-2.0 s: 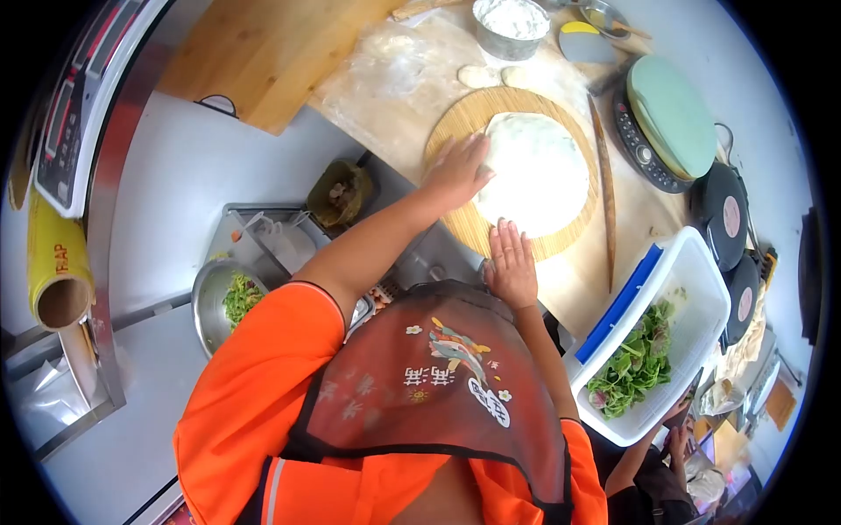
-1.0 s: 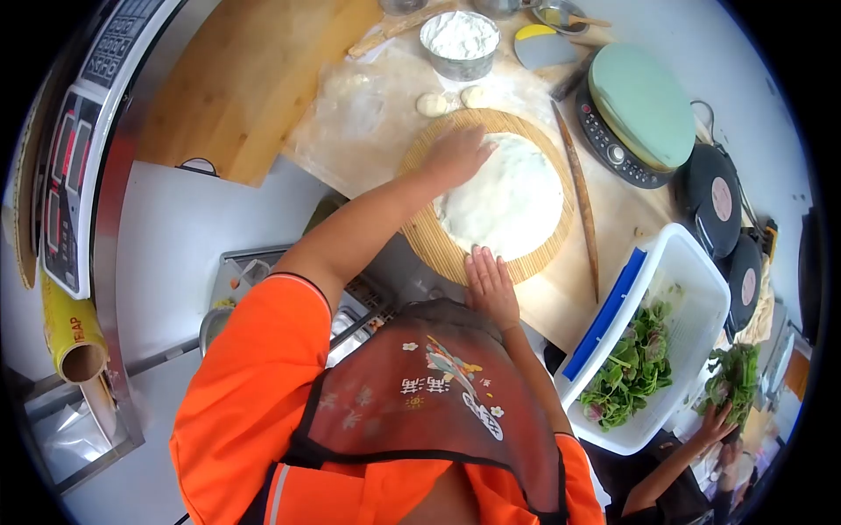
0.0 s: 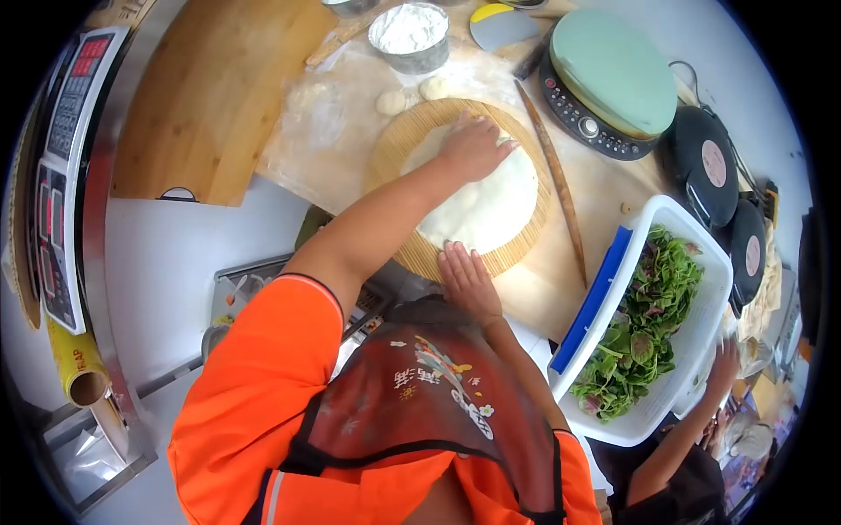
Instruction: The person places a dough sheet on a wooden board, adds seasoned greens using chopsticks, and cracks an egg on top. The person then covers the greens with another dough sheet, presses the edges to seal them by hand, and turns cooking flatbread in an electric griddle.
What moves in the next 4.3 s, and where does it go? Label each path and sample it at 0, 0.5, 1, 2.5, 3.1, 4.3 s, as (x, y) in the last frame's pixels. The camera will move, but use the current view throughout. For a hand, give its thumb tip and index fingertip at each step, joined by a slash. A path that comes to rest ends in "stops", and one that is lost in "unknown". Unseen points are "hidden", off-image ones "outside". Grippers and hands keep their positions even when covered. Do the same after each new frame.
raw stuffed dough round: (473, 189) (465, 177) (465, 179) (450, 192) stops
left hand: (514, 147)/(501, 129) (537, 194)/(532, 167) (534, 213)/(534, 187) (417, 259)/(410, 224) (424, 282)/(424, 250) (405, 177)/(396, 148)
right hand: (447, 280)/(445, 252) (449, 282)/(445, 254) (450, 282)/(444, 254) (472, 259)/(494, 224) (437, 291)/(447, 257) (503, 178)/(511, 148)

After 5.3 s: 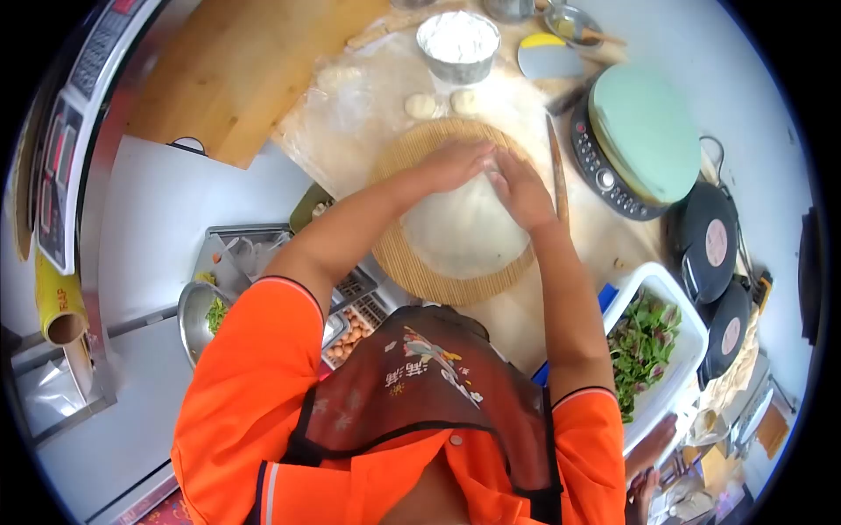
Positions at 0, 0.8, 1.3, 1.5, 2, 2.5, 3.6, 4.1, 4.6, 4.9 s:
left hand: (483, 162)/(492, 141) (487, 138)/(481, 136) (447, 112)/(451, 114) (396, 130)/(402, 126) (195, 335)/(196, 325) (302, 215)/(302, 191) (435, 158)/(434, 164) (415, 171)/(411, 182) (408, 188)/(406, 195) (403, 191)/(402, 201)
right hand: (497, 175)/(505, 152) (518, 161)/(521, 162) (502, 148)/(506, 145) (491, 149)/(499, 146) (474, 147)/(480, 138) (477, 155)/(480, 153) (510, 170)/(522, 182) (525, 204)/(530, 220) (522, 233)/(524, 241) (508, 247)/(504, 254)

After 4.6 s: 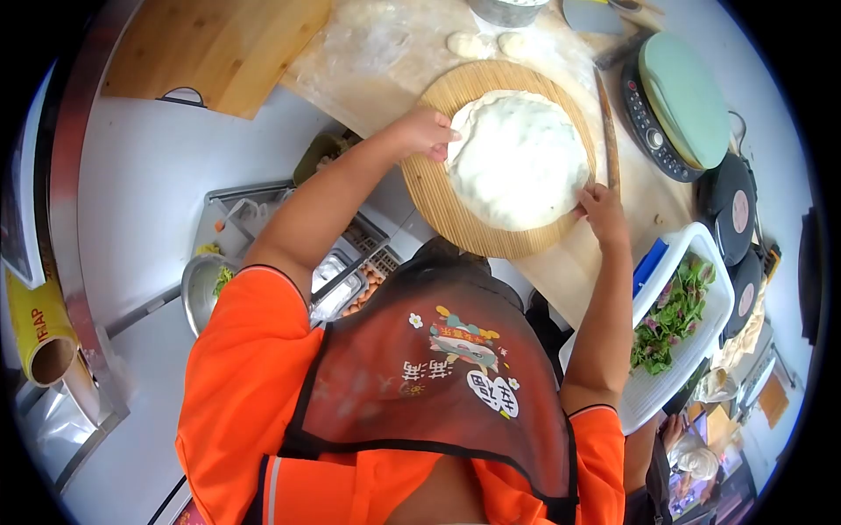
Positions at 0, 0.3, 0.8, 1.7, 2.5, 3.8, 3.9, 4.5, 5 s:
wooden spatula: hidden hidden hidden hidden (696, 192) hidden hidden (750, 120) (721, 174)
mint green electric griddle lid: (685, 98) (685, 98) (685, 98) (685, 98) (685, 98) hidden (738, 57) (742, 64) (742, 64)
left hand: (462, 130)/(455, 138) (459, 133)/(452, 144) (463, 158)/(459, 164) (655, 217)/(657, 215) (642, 216)/(651, 202) unknown
right hand: (581, 184)/(579, 192) (572, 197)/(564, 204) (557, 213)/(550, 217) (612, 279)/(622, 275) (674, 205)/(662, 197) unknown

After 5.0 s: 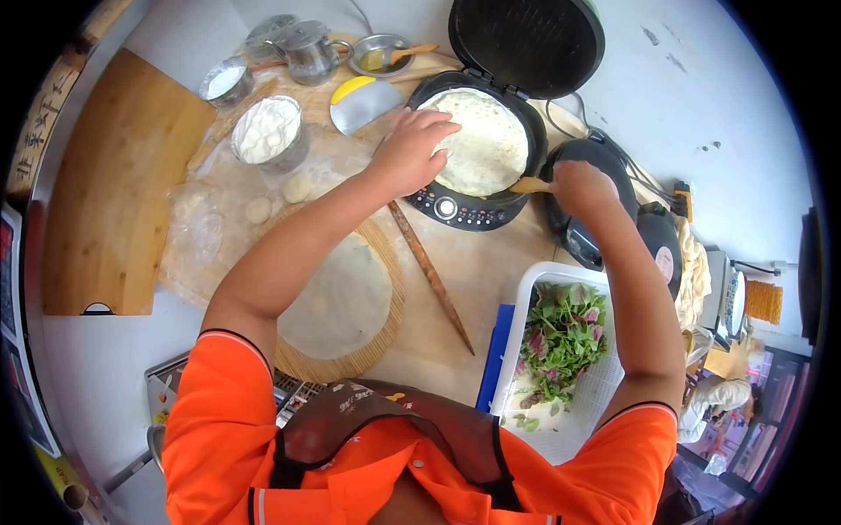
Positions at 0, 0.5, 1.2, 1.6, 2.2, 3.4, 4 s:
raw stuffed dough round: (335, 299) (335, 299) (335, 299) (335, 299) (335, 299) (335, 299) (318, 307)
wooden spatula: (539, 186) (508, 175) (553, 154) (651, 74) (629, 22) (473, 172) (416, 322)
mint green electric griddle lid: (527, 39) (527, 39) (527, 39) (527, 39) (527, 39) (473, 126) (478, 127)
partly cooked flatbread: (476, 142) (473, 130) (468, 139) (471, 139) (460, 132) hidden hidden
left hand: (443, 152)/(456, 129) (498, 138)/(482, 127) (440, 158)/(442, 155) (459, 172)/(452, 161) (322, 186)/(330, 165) (279, 267)/(273, 242) (345, 268)/(342, 236)
right hand: (558, 186)/(563, 187) (514, 173)/(509, 182) (567, 180)/(570, 177) (636, 103)/(639, 117) (625, 41)/(626, 48) (493, 195)/(502, 187) (421, 364)/(424, 336)

